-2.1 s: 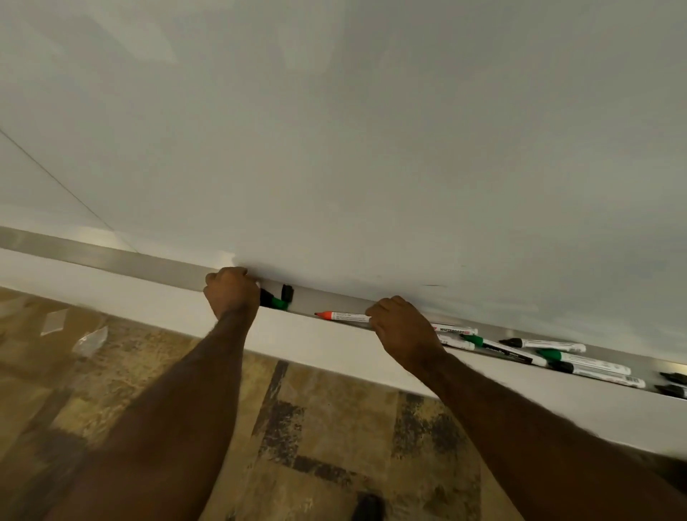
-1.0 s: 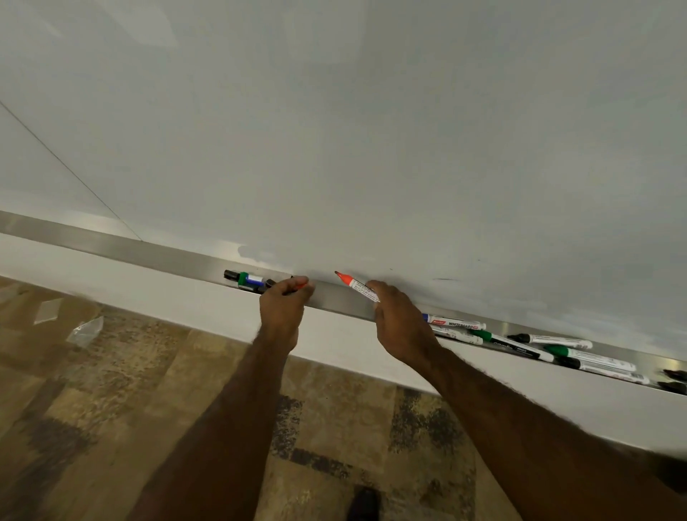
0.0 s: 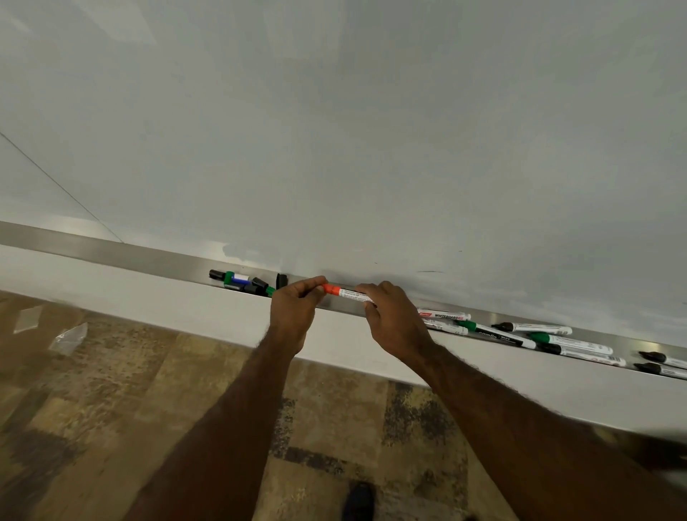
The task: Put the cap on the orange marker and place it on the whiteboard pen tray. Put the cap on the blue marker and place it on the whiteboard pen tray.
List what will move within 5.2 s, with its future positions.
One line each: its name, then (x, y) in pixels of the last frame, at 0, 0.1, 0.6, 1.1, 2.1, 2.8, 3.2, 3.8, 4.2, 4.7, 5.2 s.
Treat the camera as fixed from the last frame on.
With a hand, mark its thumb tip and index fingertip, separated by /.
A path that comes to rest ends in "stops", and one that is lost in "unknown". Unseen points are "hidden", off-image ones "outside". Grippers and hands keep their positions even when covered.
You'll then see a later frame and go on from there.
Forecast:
orange marker: (357, 297) (356, 297) (348, 299) (351, 311) stops
orange marker cap: (323, 288) (324, 289) (322, 295) (322, 303) stops
blue marker: (438, 314) (438, 314) (438, 314) (438, 314) (422, 303) (374, 292) (392, 287) (363, 287) (349, 295) stops
blue and white marker cap: (240, 280) (240, 280) (240, 280) (241, 274) (243, 261) (321, 285) (333, 290) (321, 284) (326, 289) stops
left hand: (320, 289)/(323, 281) (320, 290)/(321, 282) (280, 277)/(284, 270) (233, 286)/(244, 276) (240, 269)/(240, 262) (317, 280)/(322, 272) (324, 288)/(336, 285) (311, 277)/(321, 278) (316, 279)/(324, 279) (317, 277)/(323, 278) (236, 264)/(236, 258)
right hand: (367, 302)/(358, 287) (365, 302)/(357, 286) (358, 305)/(348, 291) (407, 306)/(390, 291) (434, 316)/(430, 303) (376, 301)/(377, 292) (396, 290)/(388, 282) (372, 290)/(367, 280) (350, 295)/(353, 286) (353, 294)/(352, 286) (356, 307)/(355, 290)

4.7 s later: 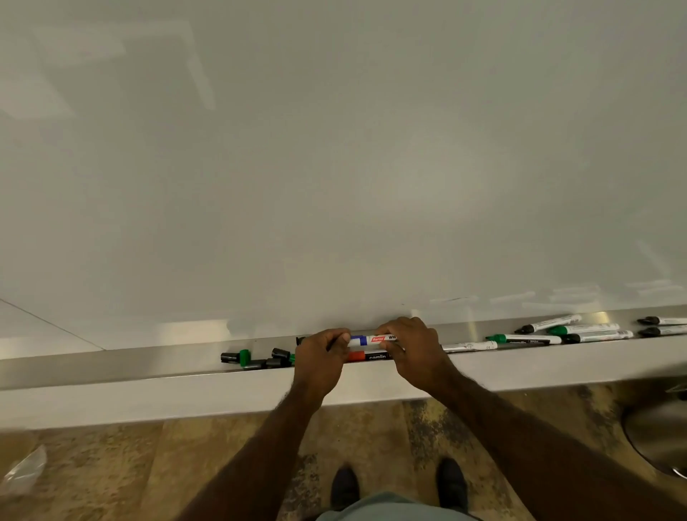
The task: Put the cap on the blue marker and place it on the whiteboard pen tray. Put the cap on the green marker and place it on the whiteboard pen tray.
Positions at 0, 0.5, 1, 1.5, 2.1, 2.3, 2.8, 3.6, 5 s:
green marker: (525, 338) (525, 338) (525, 338) (525, 338) (518, 337) (521, 336) (518, 328) (425, 338) (476, 328)
green marker cap: (245, 357) (245, 357) (245, 357) (235, 355) (250, 340) (265, 340) (294, 335) (381, 337) (455, 326)
left hand: (342, 332)/(346, 330) (251, 341)/(248, 334) (235, 359)/(237, 345) (239, 359)/(234, 351) (254, 346)/(247, 335) (269, 347)/(262, 334) (292, 343)/(285, 329) (370, 343)/(372, 332) (273, 341)/(270, 335)
right hand: (383, 339)/(378, 331) (386, 350)/(379, 333) (405, 338)/(401, 334) (463, 332)/(457, 334) (527, 330)/(514, 328) (537, 331)/(515, 326) (516, 332)/(505, 324) (414, 343)/(403, 332) (478, 336)/(466, 327)

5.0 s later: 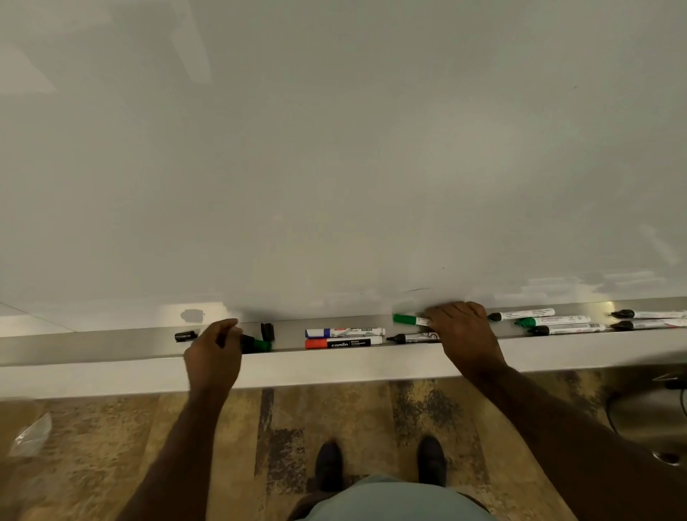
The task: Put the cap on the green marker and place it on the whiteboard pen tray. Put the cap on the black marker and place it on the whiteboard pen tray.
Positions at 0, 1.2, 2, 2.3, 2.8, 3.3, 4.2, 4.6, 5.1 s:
green marker: (426, 322) (433, 337) stops
green marker cap: (405, 319) (402, 337) stops
black marker with white barrel: (422, 337) (407, 338) (401, 323) (387, 322) (379, 331) (354, 314) (349, 322) stops
black marker cap: (267, 332) (263, 329) (318, 328) (339, 328) (349, 331) (325, 316) (320, 323) stops
left hand: (234, 327)/(233, 321) (268, 329)/(256, 328) (324, 332)/(323, 319) (343, 334)/(344, 318) (346, 336)/(349, 321) (324, 320)/(325, 307) (309, 331)/(310, 325) (302, 331)/(304, 324) (225, 345)/(233, 328)
right hand: (443, 326)/(431, 317) (421, 336)/(413, 330) (409, 327)/(401, 318) (393, 325)/(386, 315) (383, 333)/(376, 324) (371, 323)/(368, 310) (384, 328)/(383, 320) (398, 329)/(392, 322) (417, 331)/(416, 329)

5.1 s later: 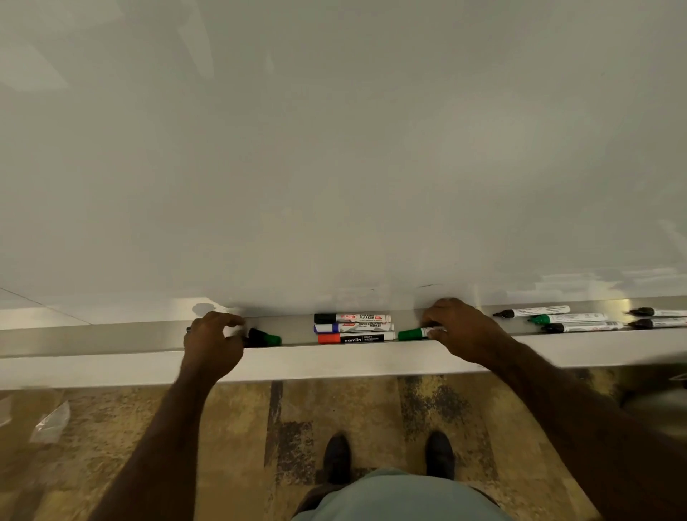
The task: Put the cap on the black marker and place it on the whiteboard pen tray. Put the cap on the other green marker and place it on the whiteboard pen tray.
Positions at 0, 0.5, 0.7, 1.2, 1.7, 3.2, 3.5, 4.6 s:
green marker: (568, 318) (568, 318) (567, 319) (566, 322) (563, 324) (389, 324) (384, 323) (366, 329)
green marker cap: (273, 341) (273, 341) (273, 341) (273, 341) (273, 341) (289, 337) (289, 338) (336, 323)
black marker with white barrel: (532, 312) (535, 314) (536, 315) (564, 334) stops
left hand: (236, 339)/(243, 323) (236, 345)/(246, 334) (234, 341)/(246, 332) (239, 337)/(247, 329) (240, 339)/(243, 333) (279, 337)/(291, 331) (285, 336)/(298, 332) (329, 324)/(335, 314)
right hand: (427, 328)/(426, 326) (519, 316)/(517, 317) (559, 319)/(557, 312) (553, 318)/(558, 315) (563, 323)/(556, 311) (384, 325)/(382, 318) (378, 322)/(376, 314) (362, 333)/(355, 317)

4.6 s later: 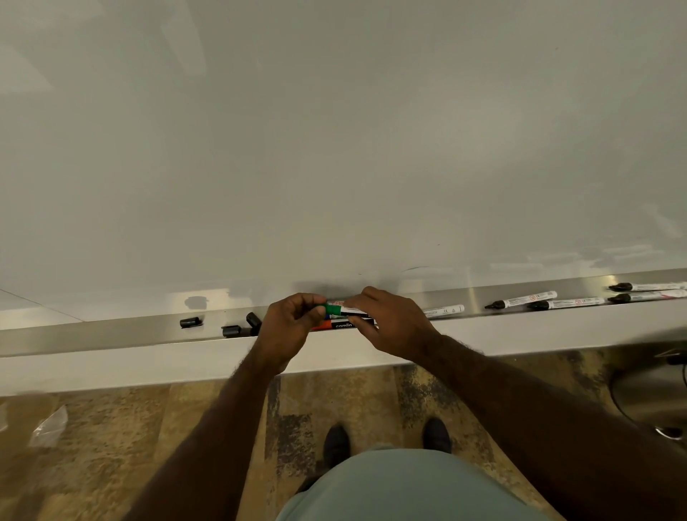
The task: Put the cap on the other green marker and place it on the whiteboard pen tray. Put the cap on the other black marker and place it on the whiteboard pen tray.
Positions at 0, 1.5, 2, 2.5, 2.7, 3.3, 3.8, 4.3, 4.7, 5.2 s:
green marker: (355, 312) (426, 304) stops
green marker cap: (326, 309) (398, 309) stops
black marker with white barrel: (523, 300) (523, 300) (523, 300) (523, 300) (528, 295) (518, 294) (482, 283) (386, 302) (363, 310) (365, 314)
black marker cap: (231, 330) (231, 330) (231, 330) (233, 328) (233, 327) (236, 324) (234, 315) (293, 300) (316, 298) (338, 303)
left hand: (319, 310)/(325, 300) (323, 319)/(315, 310) (319, 322)/(307, 308) (217, 321)/(218, 307) (237, 324)/(235, 317) (236, 329)/(248, 326) (237, 322)/(236, 315) (295, 304)/(293, 298) (316, 303)/(318, 296) (333, 307)/(328, 303)
right hand: (352, 316)/(345, 302) (432, 295)/(453, 293) (433, 295)/(451, 293) (499, 290)/(502, 291) (550, 300)/(541, 285) (516, 300)/(507, 290) (481, 291)/(480, 285) (381, 310)/(374, 293) (356, 316)/(350, 300) (361, 320)/(355, 309)

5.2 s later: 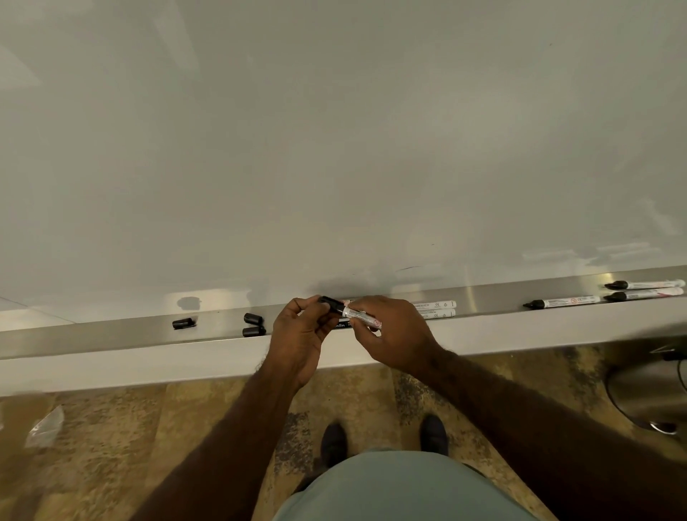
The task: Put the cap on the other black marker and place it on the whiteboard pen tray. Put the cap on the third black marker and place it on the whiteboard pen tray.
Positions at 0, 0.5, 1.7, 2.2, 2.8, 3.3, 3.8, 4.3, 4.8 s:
black marker with white barrel: (357, 316) (389, 298) (413, 297) stops
black marker cap: (332, 304) (367, 297) (385, 300) stops
black marker with white barrel: (562, 302) (562, 302) (562, 302) (562, 302) (546, 303) (529, 297) (459, 286) (351, 315) (357, 314)
black marker cap: (253, 319) (253, 319) (253, 319) (251, 317) (248, 316) (245, 312) (214, 318) (300, 301) (333, 302)
left hand: (327, 308)/(321, 303) (320, 293)/(314, 290) (310, 311)/(302, 307) (265, 314)/(265, 301) (259, 311)/(247, 311) (254, 313)/(248, 311) (230, 305)/(224, 302) (295, 296)/(299, 296) (321, 297)/(322, 293)
right hand: (355, 321)/(349, 310) (396, 308)/(392, 296) (432, 293)/(447, 289) (486, 298)/(489, 291) (542, 316)/(533, 300) (523, 300)/(515, 296) (453, 289)/(447, 278) (349, 320)/(347, 307) (350, 316)/(345, 303)

